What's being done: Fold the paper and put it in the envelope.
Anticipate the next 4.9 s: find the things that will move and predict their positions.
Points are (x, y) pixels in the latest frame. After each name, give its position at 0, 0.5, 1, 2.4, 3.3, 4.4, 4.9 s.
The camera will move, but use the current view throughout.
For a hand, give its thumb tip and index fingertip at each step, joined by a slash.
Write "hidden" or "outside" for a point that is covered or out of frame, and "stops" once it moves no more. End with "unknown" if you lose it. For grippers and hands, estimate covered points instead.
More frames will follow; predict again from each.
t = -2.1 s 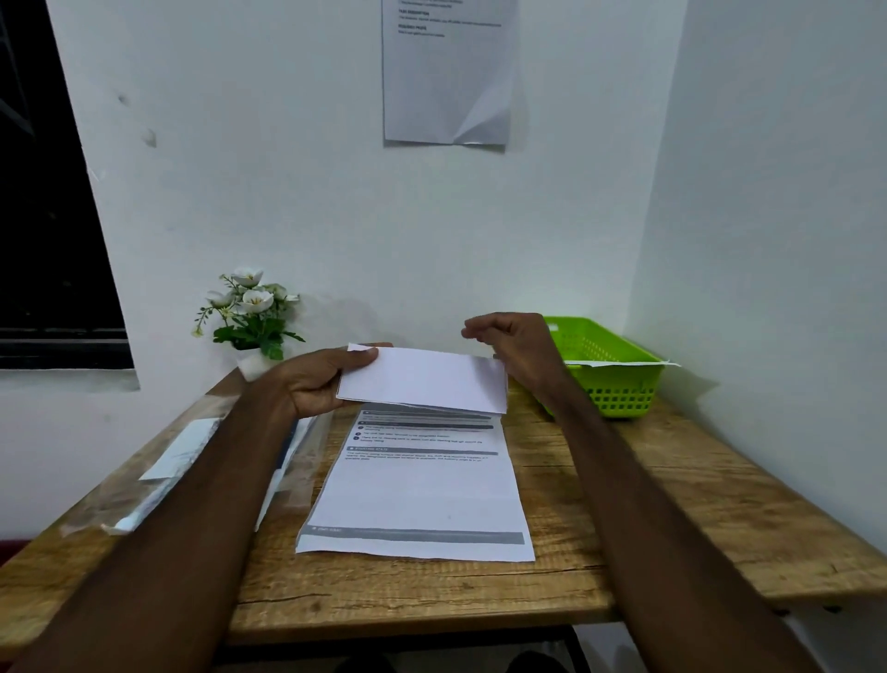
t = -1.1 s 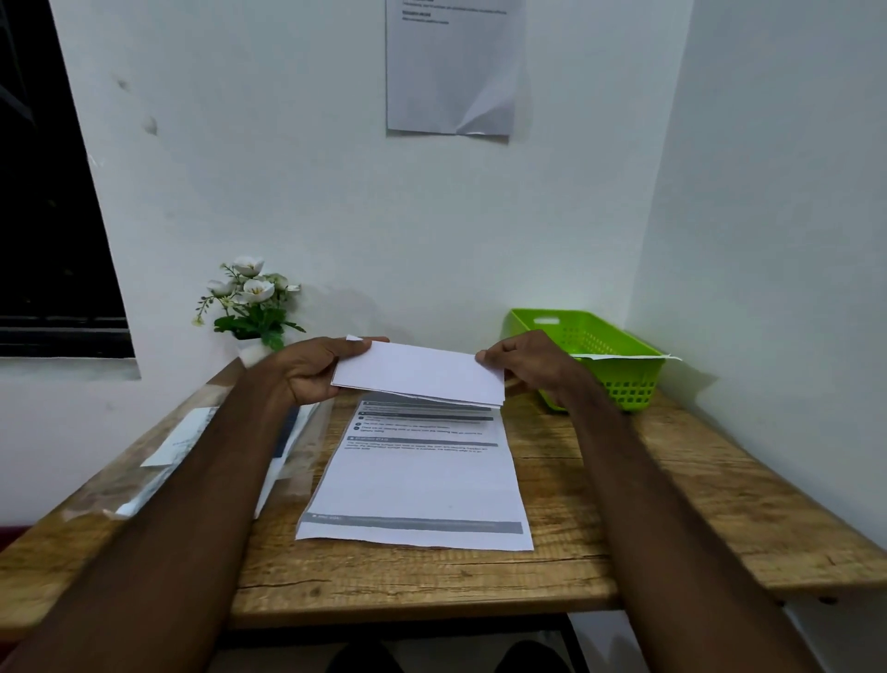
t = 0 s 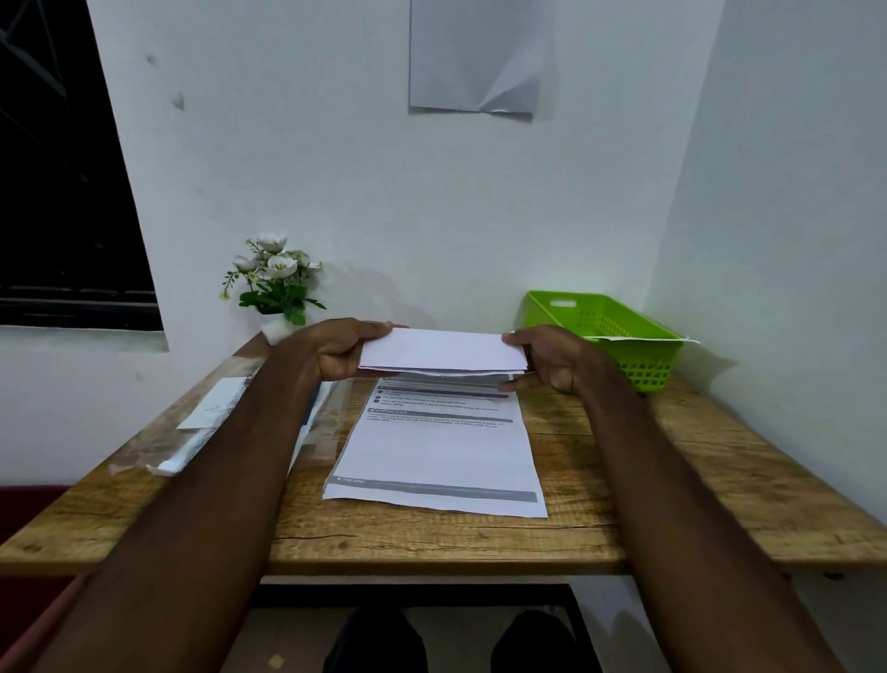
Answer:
folded white paper: (443, 351) (446, 383) (444, 399) stops
white envelope: (209, 412) (209, 412) (209, 412) (209, 412) (221, 403) (377, 242) (389, 271)
left hand: (387, 331)/(404, 337) (398, 367)/(377, 372) (395, 387)/(363, 381) (248, 317)/(243, 335) (274, 332)/(262, 345) (293, 302)/(324, 329) (306, 325)/(326, 326)
right hand: (501, 343)/(492, 352) (509, 374)/(519, 381) (491, 377)/(506, 360) (268, 458)/(273, 462) (273, 379)/(276, 372) (505, 185)/(491, 193) (484, 256)/(475, 259)

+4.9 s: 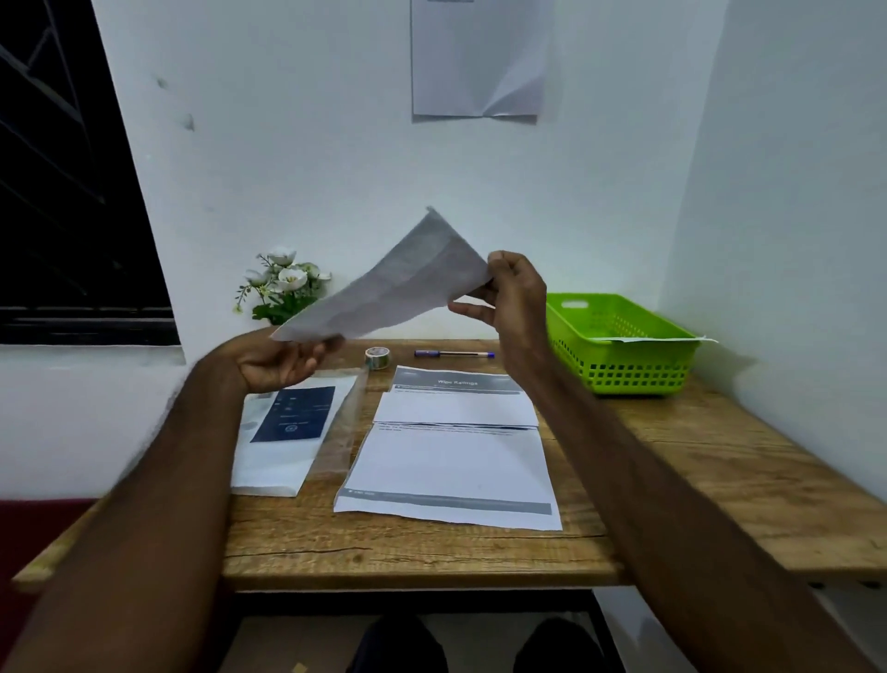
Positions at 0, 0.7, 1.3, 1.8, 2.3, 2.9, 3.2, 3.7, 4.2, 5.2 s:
folded white paper: (456, 408) (456, 408) (456, 408) (456, 408) (470, 411) (473, 401) (472, 369) (490, 298) (468, 333) (495, 371)
white envelope: (395, 284) (350, 388) (355, 402) (342, 400) (344, 402) (343, 402) (342, 402) (343, 401) (340, 398) (335, 400)
left hand: (317, 337)/(337, 337) (297, 344)/(290, 337) (347, 349)/(345, 347) (433, 421)/(405, 411) (440, 425)/(409, 412) (439, 425)/(409, 404) (436, 427)/(408, 401) (440, 418)/(405, 406) (444, 405)/(408, 403) (433, 401)/(411, 402)
right hand: (492, 262)/(482, 265) (433, 399)/(427, 372) (440, 405)/(449, 400) (503, 383)/(508, 382) (501, 411)/(513, 391) (497, 398)/(508, 382) (503, 340)/(510, 335) (550, 275)/(544, 274) (523, 309)/(524, 306) (536, 322)/(540, 324)

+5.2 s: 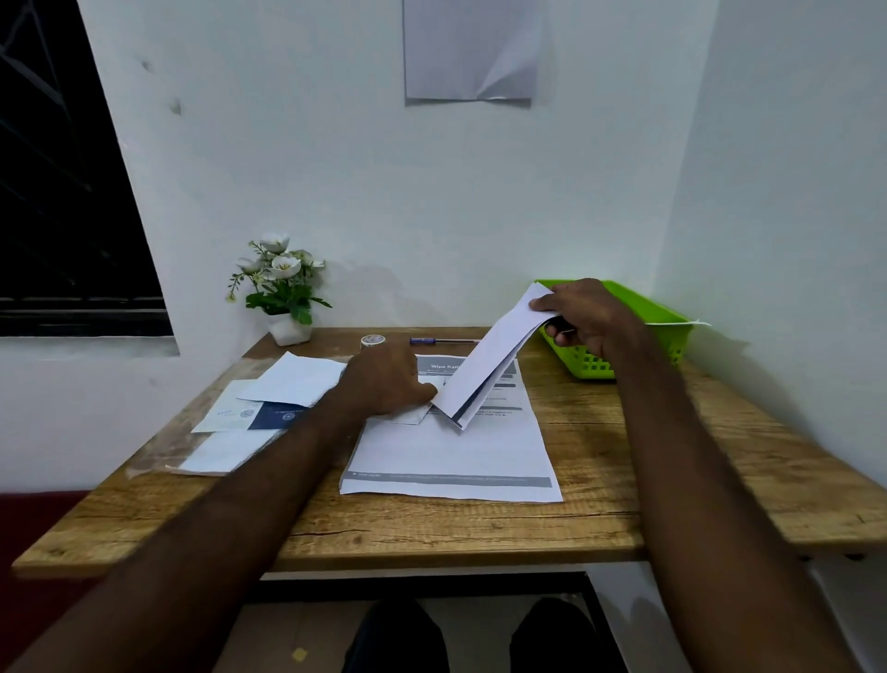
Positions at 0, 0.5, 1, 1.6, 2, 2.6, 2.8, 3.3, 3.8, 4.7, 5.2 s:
folded white paper: (492, 354) (491, 355) (487, 356) (478, 360) (474, 353) (461, 340) (464, 339) (475, 349) (469, 353) (471, 377) (462, 375)
left hand: (429, 387)/(407, 388) (410, 387)/(403, 395) (404, 383)/(402, 393) (424, 398)/(421, 385) (442, 372)/(428, 387) (448, 387)/(422, 385) (440, 381)/(425, 376) (436, 355)/(418, 377) (394, 367)/(395, 372) (429, 392)/(400, 389) (413, 374)/(393, 379)
right hand: (531, 307)/(536, 309) (541, 314)/(540, 317) (542, 316)/(538, 323) (545, 321)/(535, 324) (538, 327)/(515, 320) (516, 324)/(499, 317) (505, 309)/(505, 309) (515, 316)/(508, 310) (512, 323)/(508, 325) (514, 347)/(510, 359) (522, 348)/(512, 362)

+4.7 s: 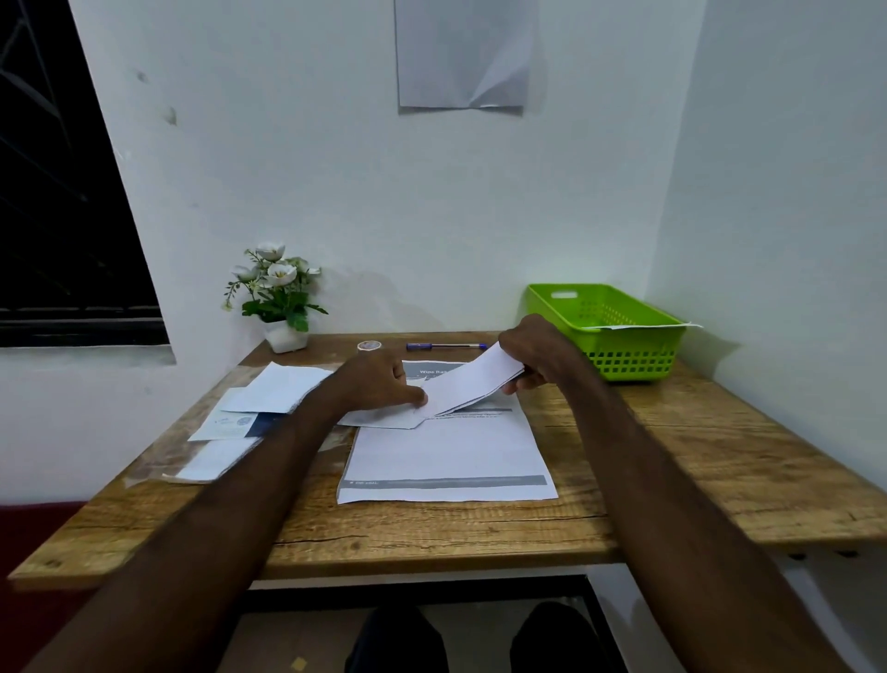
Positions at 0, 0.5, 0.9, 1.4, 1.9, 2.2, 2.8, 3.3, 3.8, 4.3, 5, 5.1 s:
folded white paper: (467, 382) (458, 380) (447, 378) (442, 384) (443, 370) (434, 375) hidden hidden hidden hidden hidden hidden
left hand: (425, 397)/(396, 394) (409, 379)/(390, 384) (403, 368)/(387, 373) (408, 374)/(399, 382) (405, 368)/(393, 372) (410, 371)/(396, 376) (415, 368)/(401, 377) (419, 365)/(406, 377) (418, 374)/(412, 389) (409, 379)/(407, 399) (418, 394)/(420, 400) (420, 395)/(421, 400)
right hand: (509, 351)/(506, 363) (518, 352)/(507, 366) (481, 367)/(476, 382) (456, 376)/(464, 393) (457, 364)/(458, 371) (435, 372)/(438, 380) (433, 375)/(439, 381) (429, 374)/(427, 382) (431, 374)/(423, 390) (437, 384)/(420, 403) (459, 393)/(462, 399) (457, 397)/(454, 401)

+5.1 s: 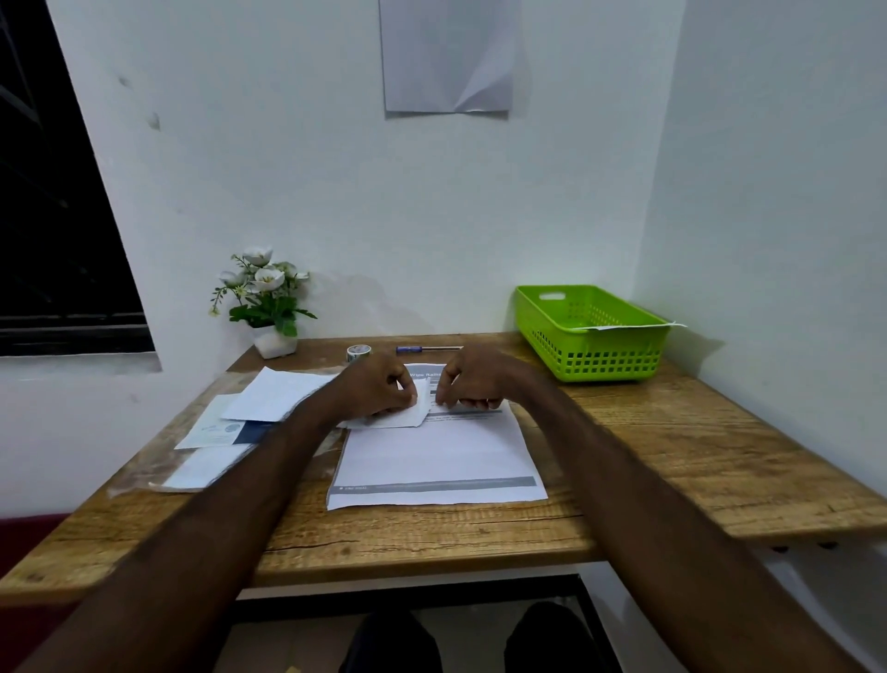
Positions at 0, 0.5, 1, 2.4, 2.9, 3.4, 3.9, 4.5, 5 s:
white envelope: (323, 398) (320, 399) (321, 399) (322, 400) (328, 401) (325, 400) (328, 384) (313, 369) (377, 357)
left hand: (410, 398)/(411, 404) (410, 391)/(403, 399) (417, 407)/(415, 407) (412, 414)/(420, 406) (408, 377)/(407, 374) (426, 378)/(402, 386) (418, 333)/(415, 344) (395, 303)/(397, 308) (395, 256)/(386, 261)
right hand: (447, 400)/(444, 403) (424, 400)/(419, 397) (429, 395)/(422, 394) (421, 399)/(441, 401) (418, 406)/(443, 403) (418, 403)/(443, 402) (417, 353)/(419, 369) (409, 372)/(405, 370) (453, 297)/(449, 301)

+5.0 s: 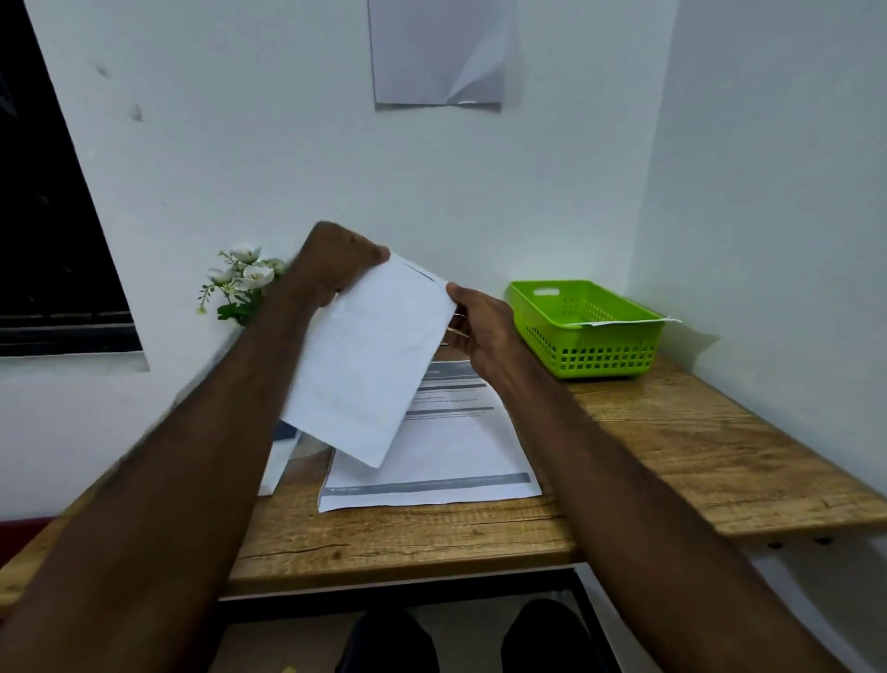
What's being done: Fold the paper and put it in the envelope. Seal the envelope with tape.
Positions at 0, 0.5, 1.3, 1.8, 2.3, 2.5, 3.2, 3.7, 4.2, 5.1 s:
white envelope: (369, 355) (412, 396) (405, 393) (426, 405) (425, 435) stops
small roll of clear tape: hidden hidden hidden hidden hidden hidden (355, 351) (392, 327) (414, 320) (396, 332)
left hand: (386, 251)/(376, 257) (405, 299)/(398, 318) (397, 290)/(386, 316) (388, 317)/(385, 324) (384, 380)/(363, 373) (370, 376)/(352, 363) (351, 353)/(354, 351) (387, 334)/(387, 333) (410, 324)/(414, 324) (389, 334)/(392, 337)
right hand: (446, 293)/(442, 297) (443, 288)/(451, 312) (448, 300)/(452, 307) (456, 322)/(465, 337) (456, 378)/(464, 378) (458, 378)/(446, 372) (460, 370)/(441, 374) (435, 333)/(432, 326) (424, 314)/(423, 310) (450, 313)/(449, 314)

